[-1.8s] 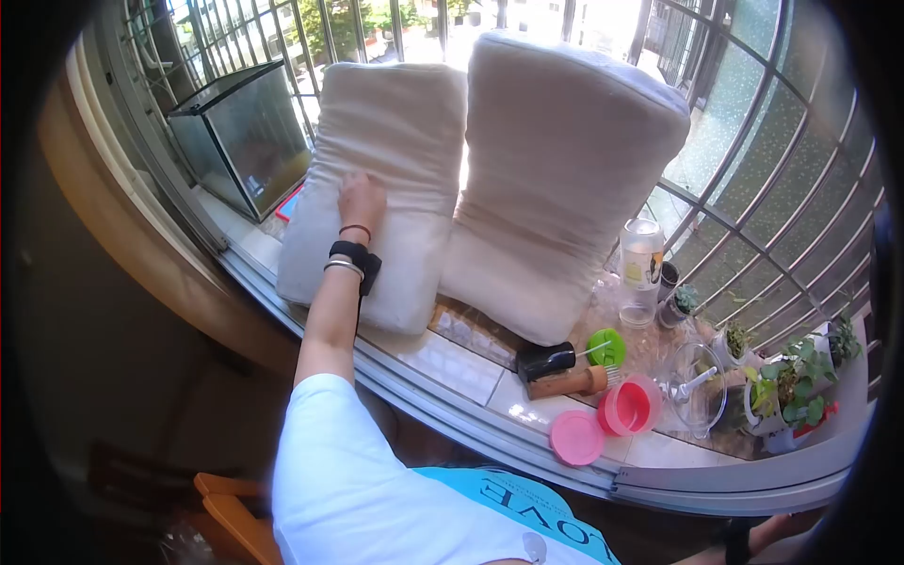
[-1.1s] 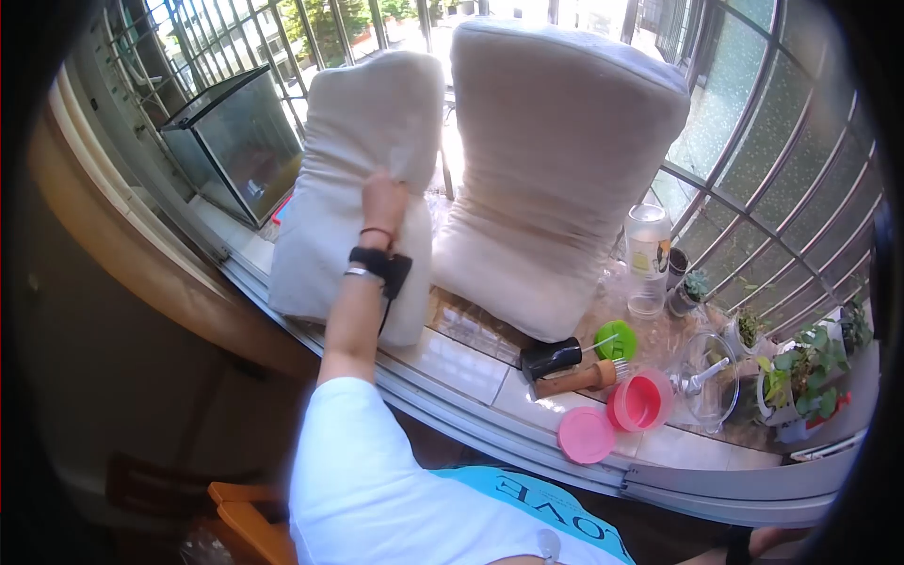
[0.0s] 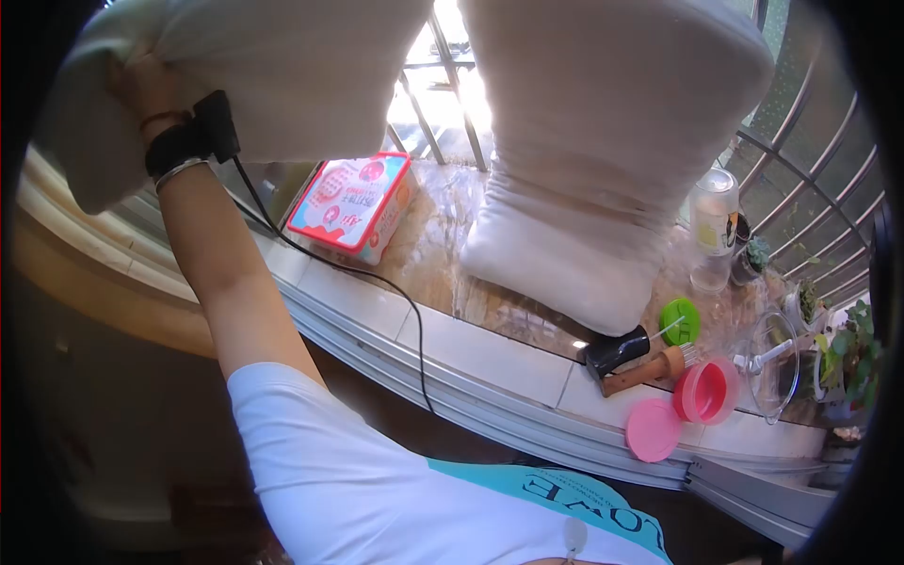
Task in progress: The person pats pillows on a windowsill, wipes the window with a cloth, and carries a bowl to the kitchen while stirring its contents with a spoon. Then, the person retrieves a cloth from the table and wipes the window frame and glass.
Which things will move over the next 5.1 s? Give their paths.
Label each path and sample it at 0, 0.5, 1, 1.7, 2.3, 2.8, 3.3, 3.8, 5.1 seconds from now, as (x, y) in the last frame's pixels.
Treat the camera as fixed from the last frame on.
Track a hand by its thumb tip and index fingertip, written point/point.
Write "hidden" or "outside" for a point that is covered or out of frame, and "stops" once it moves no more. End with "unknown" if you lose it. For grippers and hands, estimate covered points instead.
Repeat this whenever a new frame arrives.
cream foam pillow: (240, 78) (325, 59) (349, 66) stops
cream foam pillow: (600, 148) (600, 148) (600, 148) (563, 103) (539, 102) (572, 94) (583, 100) (600, 101) (578, 97)
left hand: (160, 48)/(162, 35) (356, 55)/(361, 46) (510, 87)/(490, 59) outside outside/(433, 2) (487, 19)/outside (544, 23)/outside (544, 33)/(530, 22) (712, 56)/(698, 49)

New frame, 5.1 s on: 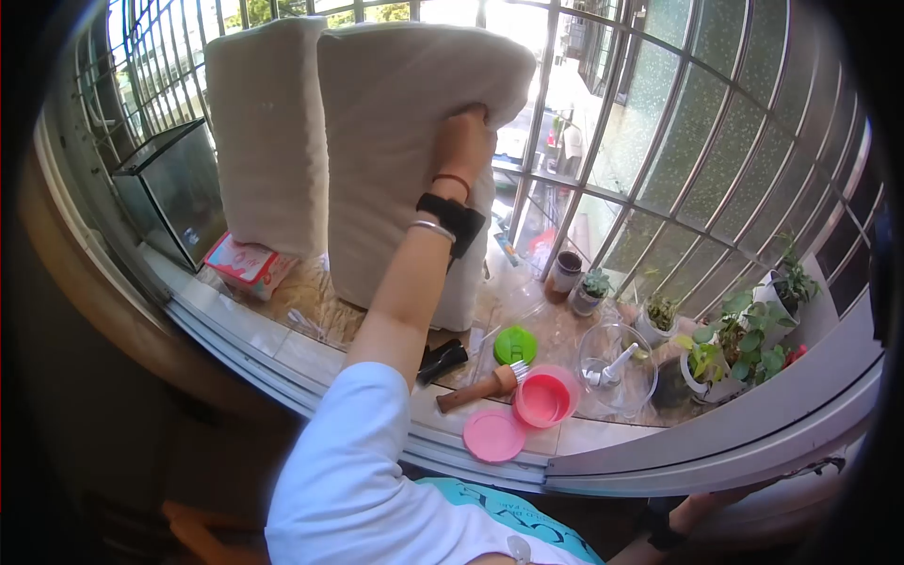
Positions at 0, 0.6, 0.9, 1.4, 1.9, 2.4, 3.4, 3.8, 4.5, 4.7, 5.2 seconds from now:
cream foam pillow: (410, 169) (406, 174) (526, 271) stops
gray-green cloth with dark red trim: (805, 473) (789, 476) (780, 478) (774, 464) (782, 437) hidden hidden hidden hidden hidden hidden
left hand: (490, 121)/(481, 118) (443, 145)/(440, 145) (459, 260)/(454, 256) (615, 511)/(660, 453) (608, 452)/(578, 389) (635, 452)/(609, 406) (632, 433)/(633, 404) (642, 444)/(637, 411) (636, 437)/(635, 415) (660, 426)/(653, 402) (752, 395)/(762, 332)
right hand: (734, 464)/(762, 456) (756, 460)/(787, 452) (775, 454)/(808, 443) (789, 461)/(825, 444) (763, 449)/(801, 422) unknown

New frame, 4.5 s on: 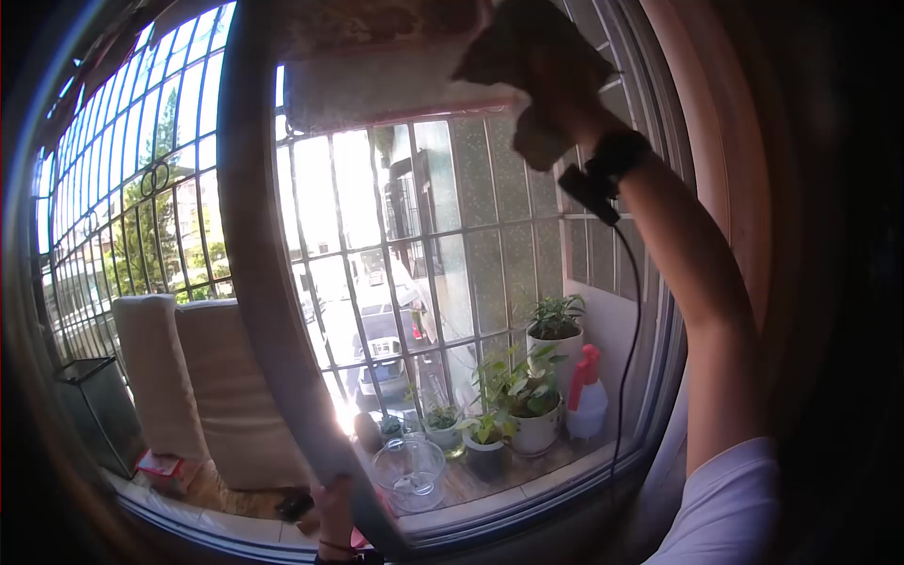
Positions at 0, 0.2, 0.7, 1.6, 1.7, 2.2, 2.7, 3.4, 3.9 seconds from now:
gray-green cloth with dark red trim: (534, 68) (598, 65) (301, 190) (674, 209) (678, 215) (472, 413) (649, 384) (631, 421) (547, 489)
left hand: (344, 471)/(337, 460) (341, 455)/(329, 444) (334, 407)/(282, 375) (307, 402)/(297, 387) (308, 402)/(304, 390) (307, 398)/(301, 389) (299, 398)/(295, 392) (285, 403)/(281, 394) (291, 401)/(285, 392)
right hand: (521, 73)/(514, 54) (555, 54)/(553, 25) (305, 201)/(299, 179) (652, 205)/(660, 194) (656, 201)/(663, 192) (494, 412)/(493, 390) (637, 387)/(647, 367) (614, 436)/(620, 413) (533, 498)/(550, 465)

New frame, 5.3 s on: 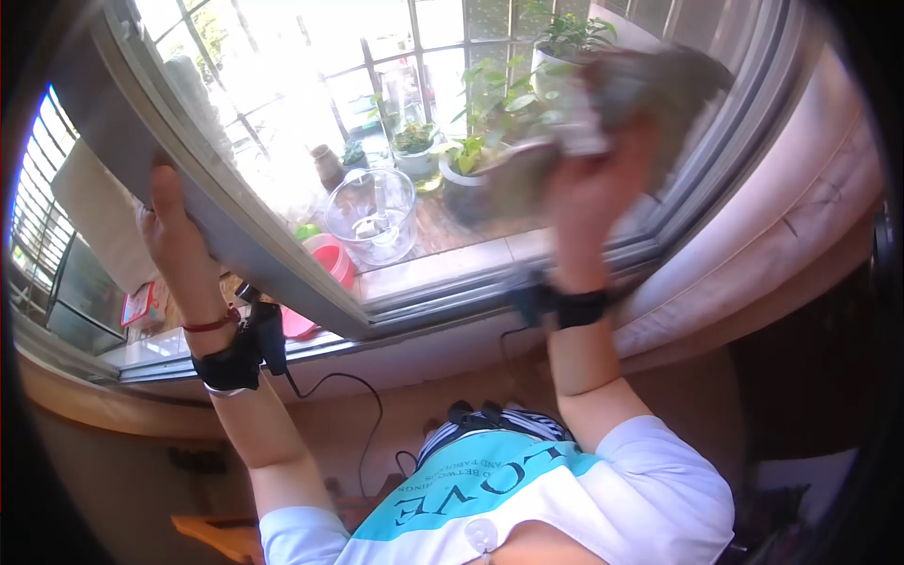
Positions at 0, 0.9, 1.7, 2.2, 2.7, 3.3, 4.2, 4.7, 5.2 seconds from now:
gray-green cloth with dark red trim: (621, 130) (578, 257) (623, 246) (359, 294) (288, 231) (294, 232) (264, 127) (598, 91) (711, 121)
left hand: (156, 163)/(172, 147) (144, 165)/(161, 151) (158, 157)/(172, 149) (163, 158)/(172, 145) (137, 171)/(163, 142) (147, 170)/(178, 142) (143, 176)/(184, 146) (150, 177)/(178, 151) (153, 176)/(175, 155)
right hand: (584, 134)/(612, 98) (563, 255)/(589, 234) (623, 228)/(625, 212) (366, 296)/(328, 276) (326, 259)/(274, 227) (323, 251)/(269, 219) (286, 173)/(239, 141) (522, 120)/(570, 57) (678, 117)/(706, 87)

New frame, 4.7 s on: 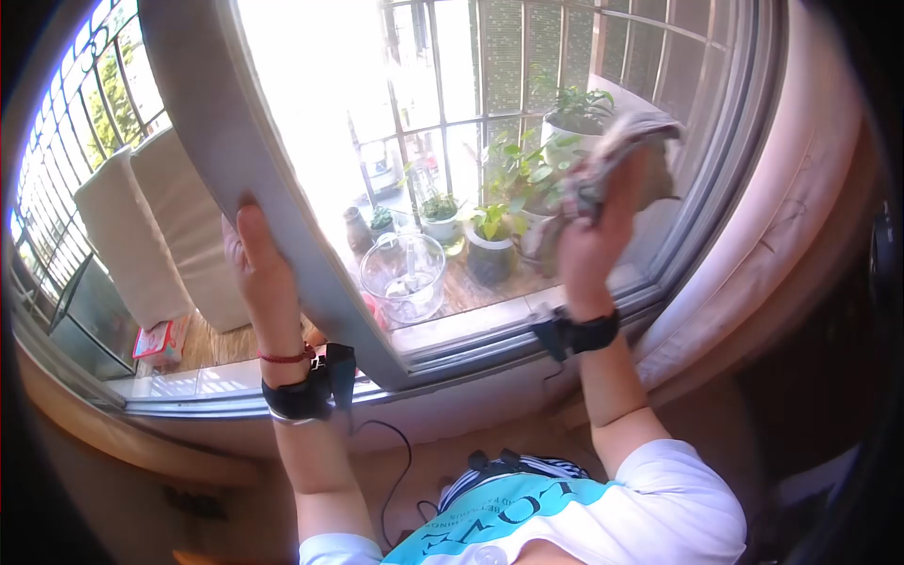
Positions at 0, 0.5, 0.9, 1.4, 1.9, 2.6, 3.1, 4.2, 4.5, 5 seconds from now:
gray-green cloth with dark red trim: (621, 169) (700, 177) (499, 103) (357, 116) outside outside outside (657, 45) (653, 60) (645, 68)
left hand: (240, 206)/(257, 189) (238, 206)/(251, 193) (241, 201)/(260, 188) (250, 197)/(261, 180) (251, 204)/(262, 190) (250, 211)/(265, 198) (246, 225)/(255, 214) (633, 12)/outside outside outside
right hand: (565, 193)/(603, 146) (674, 178)/(694, 149) (478, 141)/(463, 88) (352, 155)/(316, 126) (316, 17)/outside outside outside outside outside outside

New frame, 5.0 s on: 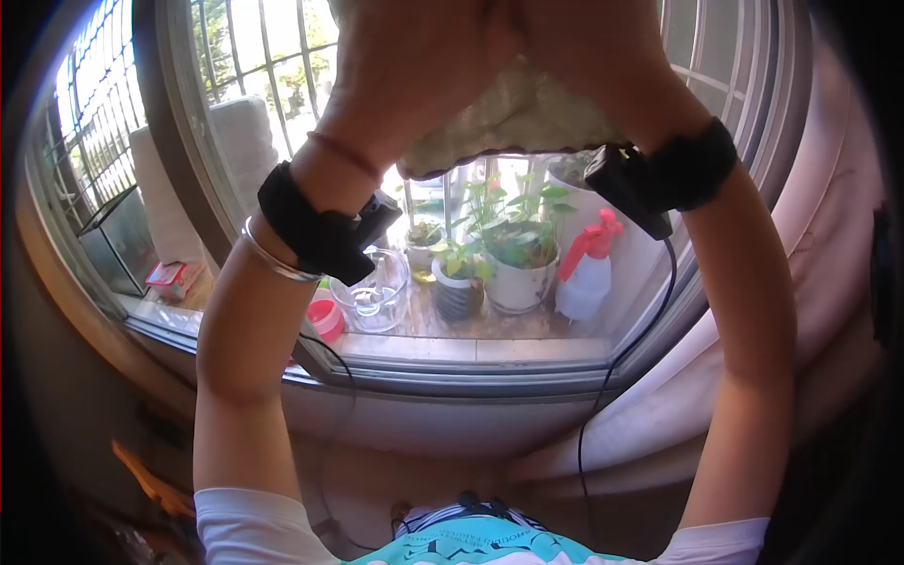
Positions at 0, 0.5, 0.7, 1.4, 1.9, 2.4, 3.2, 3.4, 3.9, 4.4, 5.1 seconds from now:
gray-green cloth with dark red trim: (501, 106) (481, 122) (498, 123) (423, 360) (408, 350) (329, 185) (465, 166) (253, 120) (453, 131) (239, 95) (611, 172)
left hand: (523, 3)/outside (488, 147)/(466, 8) (485, 143)/(478, 51) (456, 377)/(424, 364) (395, 319)/(387, 311) (304, 154)/(264, 126) (468, 173)/(461, 125) (262, 89)/(226, 69) (464, 167)/(481, 94) (247, 88)/(240, 45) (668, 179)/(689, 155)
right hand: outside (501, 49)/outside (515, 83)/(529, 26) (465, 396)/(453, 380) (525, 349)/(537, 318) (515, 353)/(515, 333) (652, 317)/(679, 289) (659, 313)/(679, 287) (664, 315)/(679, 288) (661, 312)/(686, 283) (672, 302)/(683, 272)

